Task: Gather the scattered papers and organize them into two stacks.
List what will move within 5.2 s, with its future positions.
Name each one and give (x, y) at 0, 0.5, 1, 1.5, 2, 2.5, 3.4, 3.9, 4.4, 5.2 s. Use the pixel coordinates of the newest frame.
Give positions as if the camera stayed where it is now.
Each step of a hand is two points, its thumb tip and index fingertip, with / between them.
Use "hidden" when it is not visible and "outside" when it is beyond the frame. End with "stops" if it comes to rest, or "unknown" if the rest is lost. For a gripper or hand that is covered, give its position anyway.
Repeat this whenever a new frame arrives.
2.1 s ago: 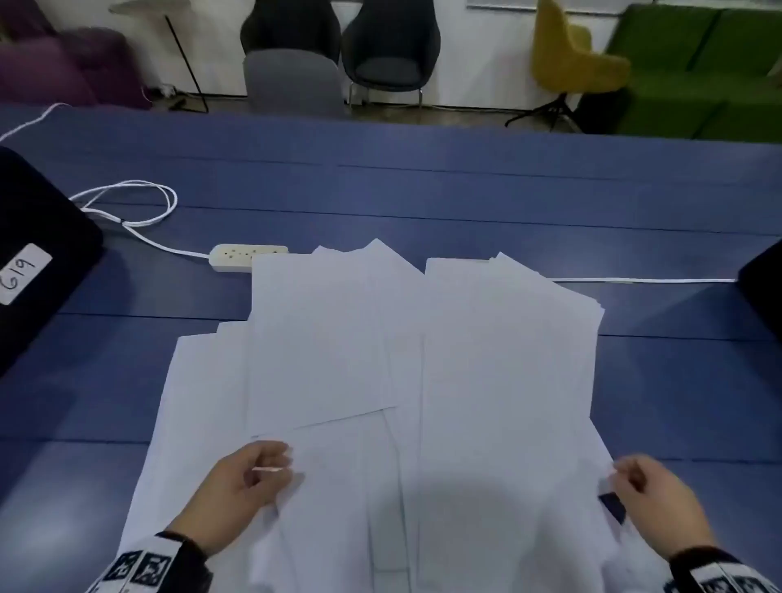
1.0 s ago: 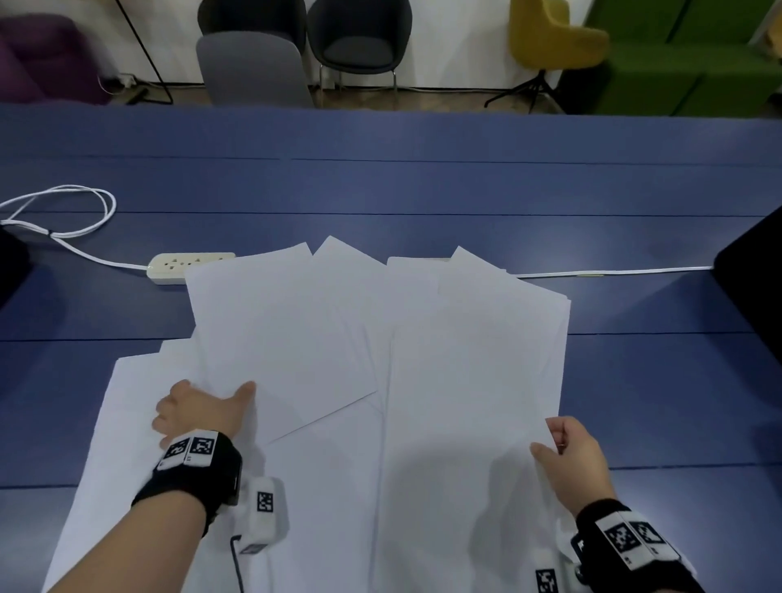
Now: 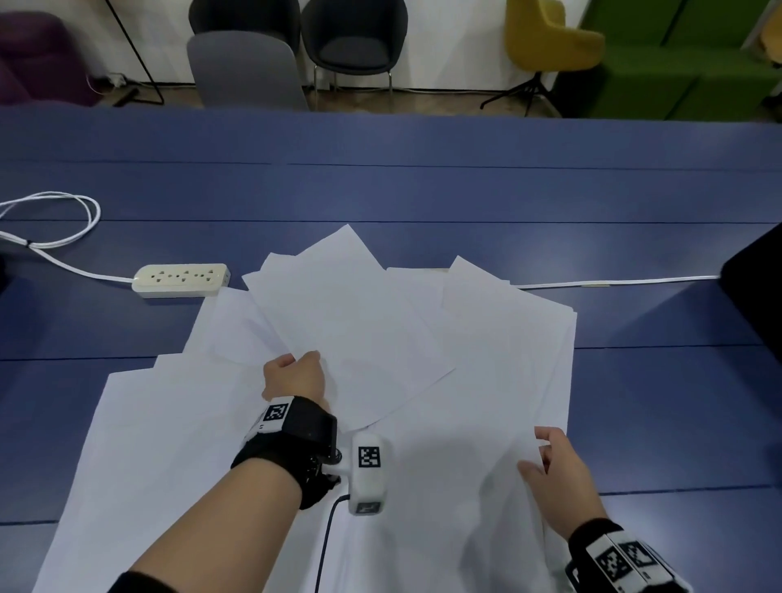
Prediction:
stack of white paper sheets: (434, 422) (441, 423) (439, 441) (429, 443) (416, 449) (456, 435) (446, 416) (444, 410) (452, 450) (412, 445)
left hand: (314, 351)/(296, 353) (319, 346)/(315, 344) (193, 350)/(187, 355) (174, 420)/(177, 402) (299, 419)/(295, 400) (390, 404)/(365, 396) (399, 375)/(380, 377) (385, 366)/(382, 354) (413, 478)/(400, 466) (259, 470)/(223, 450)
right hand: (523, 466)/(528, 437) (523, 466)/(527, 436) (523, 463)/(526, 438) (523, 462)/(529, 435) (537, 450)/(539, 448) (531, 420)/(532, 423) (506, 359)/(511, 356) (511, 367)/(513, 360) (516, 504)/(513, 489) (476, 428)/(516, 411)

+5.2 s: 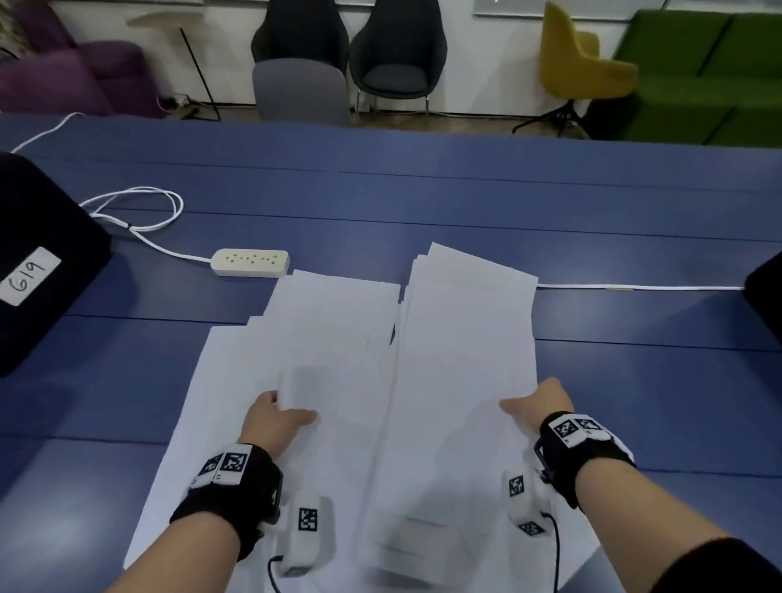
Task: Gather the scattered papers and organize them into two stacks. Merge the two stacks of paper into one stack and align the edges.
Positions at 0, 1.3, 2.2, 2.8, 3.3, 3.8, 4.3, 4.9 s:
stack of white paper sheets: (446, 410) (423, 399) (454, 404) (453, 398) (450, 404) (472, 378) (409, 400) (404, 398)
left hand: (316, 416)/(284, 401) (271, 345)/(282, 323) (361, 373)/(341, 354) (259, 406)/(210, 382) (293, 401)/(287, 391) (265, 385)/(251, 382) (322, 371)/(323, 363) (309, 379)/(306, 384)
right hand: (504, 402)/(540, 392) (536, 414)/(534, 406) (517, 417)/(521, 411) (532, 421)/(520, 388) (529, 416)/(520, 395) (548, 395)/(538, 368) (480, 396)/(477, 386) (485, 382)/(480, 384)

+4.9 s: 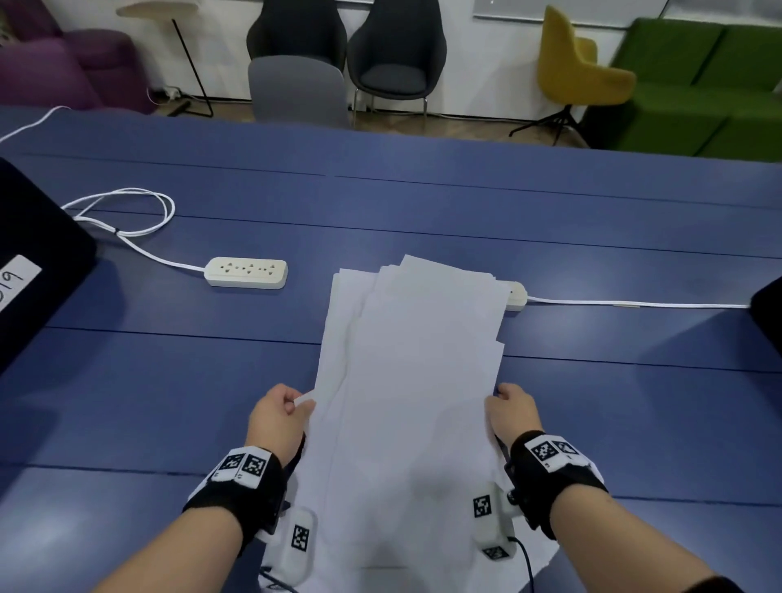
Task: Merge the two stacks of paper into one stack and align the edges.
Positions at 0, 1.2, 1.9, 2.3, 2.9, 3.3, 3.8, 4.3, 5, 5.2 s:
stack of white paper sheets: (409, 422) (407, 398) (399, 426) (402, 445) (398, 441) (397, 436) (395, 422) (402, 408) (404, 411) (398, 416)
left hand: (309, 402)/(306, 407) (331, 344)/(332, 348) (337, 394)/(344, 386) (347, 428)/(329, 427) (315, 385)/(296, 385) (317, 384)/(307, 395) (319, 398)/(313, 407) (347, 342)/(352, 344) (324, 383)/(333, 386) (329, 382)/(349, 366)
right hand: (493, 404)/(488, 407) (476, 334)/(475, 331) (463, 456)/(452, 448) (467, 486)/(472, 491) (475, 437)/(484, 435) (467, 374)/(462, 375) (463, 421)/(454, 418) (457, 350)/(457, 342) (473, 359)/(472, 362) (451, 363)/(447, 348)

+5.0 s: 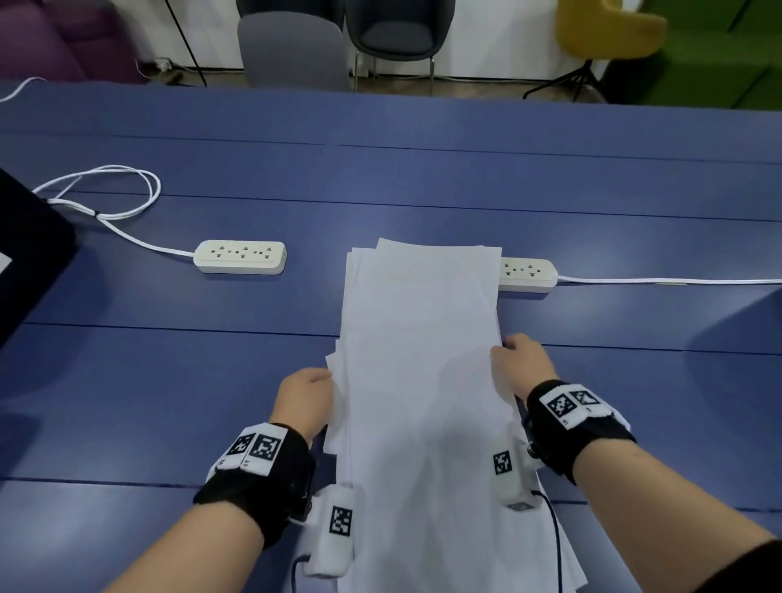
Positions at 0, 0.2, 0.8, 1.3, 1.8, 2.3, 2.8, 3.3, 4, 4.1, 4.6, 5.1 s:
stack of white paper sheets: (422, 410) (415, 414) (418, 407) (422, 392) (418, 388) (418, 426) (413, 465) (419, 477) (418, 455) (418, 452) (417, 439) (418, 440)
left hand: (331, 381)/(341, 384) (336, 379)/(359, 360) (323, 357)/(334, 345) (326, 344)/(343, 336) (329, 353)/(334, 352) (334, 406)/(332, 411) (337, 447)/(334, 455) (344, 489)/(342, 469) (323, 433)/(333, 428) (321, 443)/(329, 441) (321, 438)/(329, 432) (336, 424)/(346, 427)
right hand: (497, 349)/(496, 351) (473, 354)/(468, 336) (488, 311)/(491, 320) (491, 309)/(504, 312) (484, 312)/(497, 331) (499, 428)/(504, 404) (510, 499)/(516, 509) (510, 528)/(519, 543) (506, 464)/(508, 464) (510, 462)/(513, 462) (513, 453)/(520, 430) (504, 447)/(505, 449)

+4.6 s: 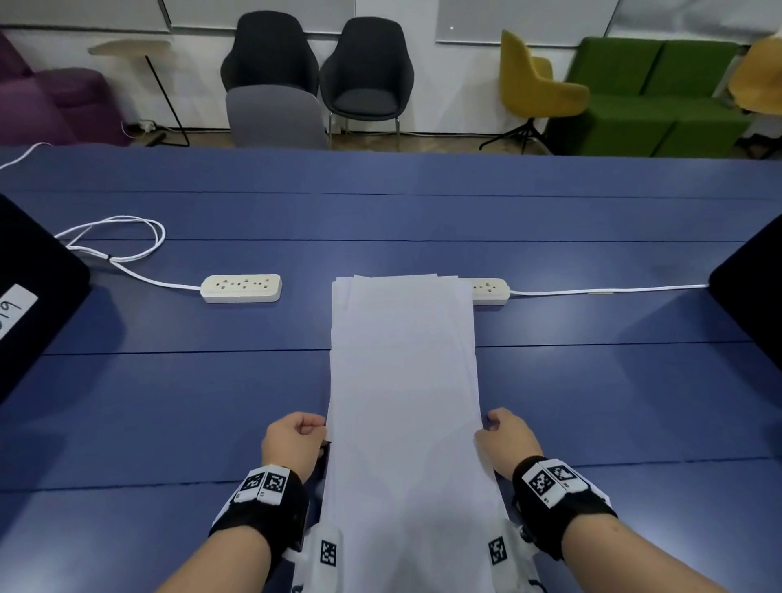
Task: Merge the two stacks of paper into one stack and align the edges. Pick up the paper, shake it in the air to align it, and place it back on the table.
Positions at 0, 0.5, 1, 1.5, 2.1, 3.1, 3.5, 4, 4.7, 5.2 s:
stack of white paper sheets: (403, 428) (404, 427) (402, 423) (398, 414) (410, 417) (413, 420) (411, 424) (394, 309) (427, 262) (427, 279)
left hand: (321, 433)/(328, 426) (334, 417)/(343, 419) (359, 407)/(346, 401) (354, 400)/(345, 384) (360, 425)/(365, 406) (362, 414)/(375, 405) (377, 416)/(381, 396) (343, 322)/(344, 295) (366, 328)/(372, 311) (364, 348)/(364, 324)
right hand: (482, 432)/(488, 416) (475, 428)/(476, 431) (465, 403)/(478, 399) (442, 399)/(434, 390) (439, 399)/(439, 395) (444, 415)/(449, 410) (444, 421)/(442, 407) (444, 326)/(447, 305) (472, 339)/(477, 310) (475, 352)/(473, 324)

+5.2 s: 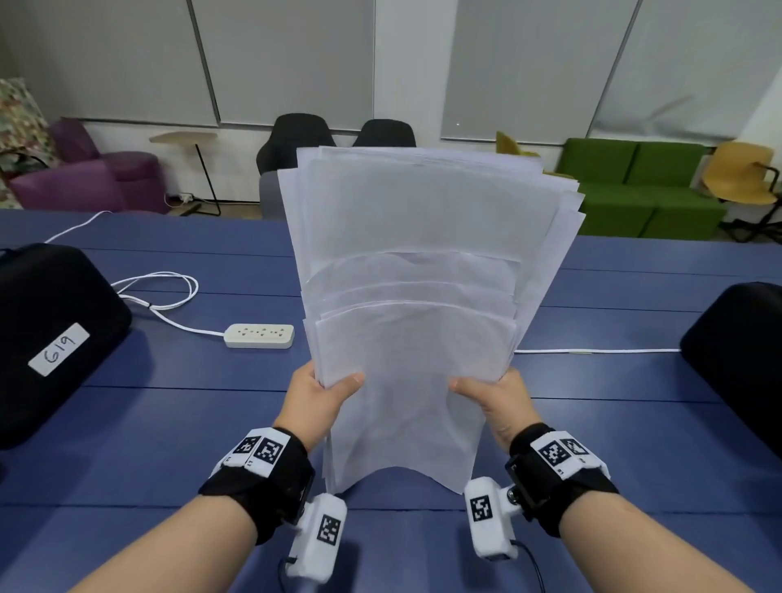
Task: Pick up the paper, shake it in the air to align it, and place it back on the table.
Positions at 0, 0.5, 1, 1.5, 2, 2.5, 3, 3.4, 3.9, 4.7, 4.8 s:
stack of white paper sheets: (413, 324) (414, 331) (427, 306) (418, 337) (422, 358) (422, 384) (429, 380) (420, 381) (427, 393) (428, 404) (427, 402)
left hand: (361, 376)/(362, 359) (363, 399)/(358, 382) (371, 376)/(373, 359) (370, 356)/(366, 330) (374, 349)/(366, 315) (378, 354)/(375, 321) (355, 282)/(325, 324) (384, 340)/(378, 323) (392, 369)/(389, 335) (383, 379)/(376, 338) (390, 376)/(389, 342)
right hand: (450, 384)/(450, 363) (457, 394)/(453, 374) (463, 379)/(465, 364) (462, 359)/(468, 333) (481, 345)/(485, 309) (492, 357)/(492, 319) (503, 290)/(500, 320) (478, 333)/(481, 325) (468, 354)/(469, 331) (481, 368)/(478, 335) (475, 359)/(467, 336)

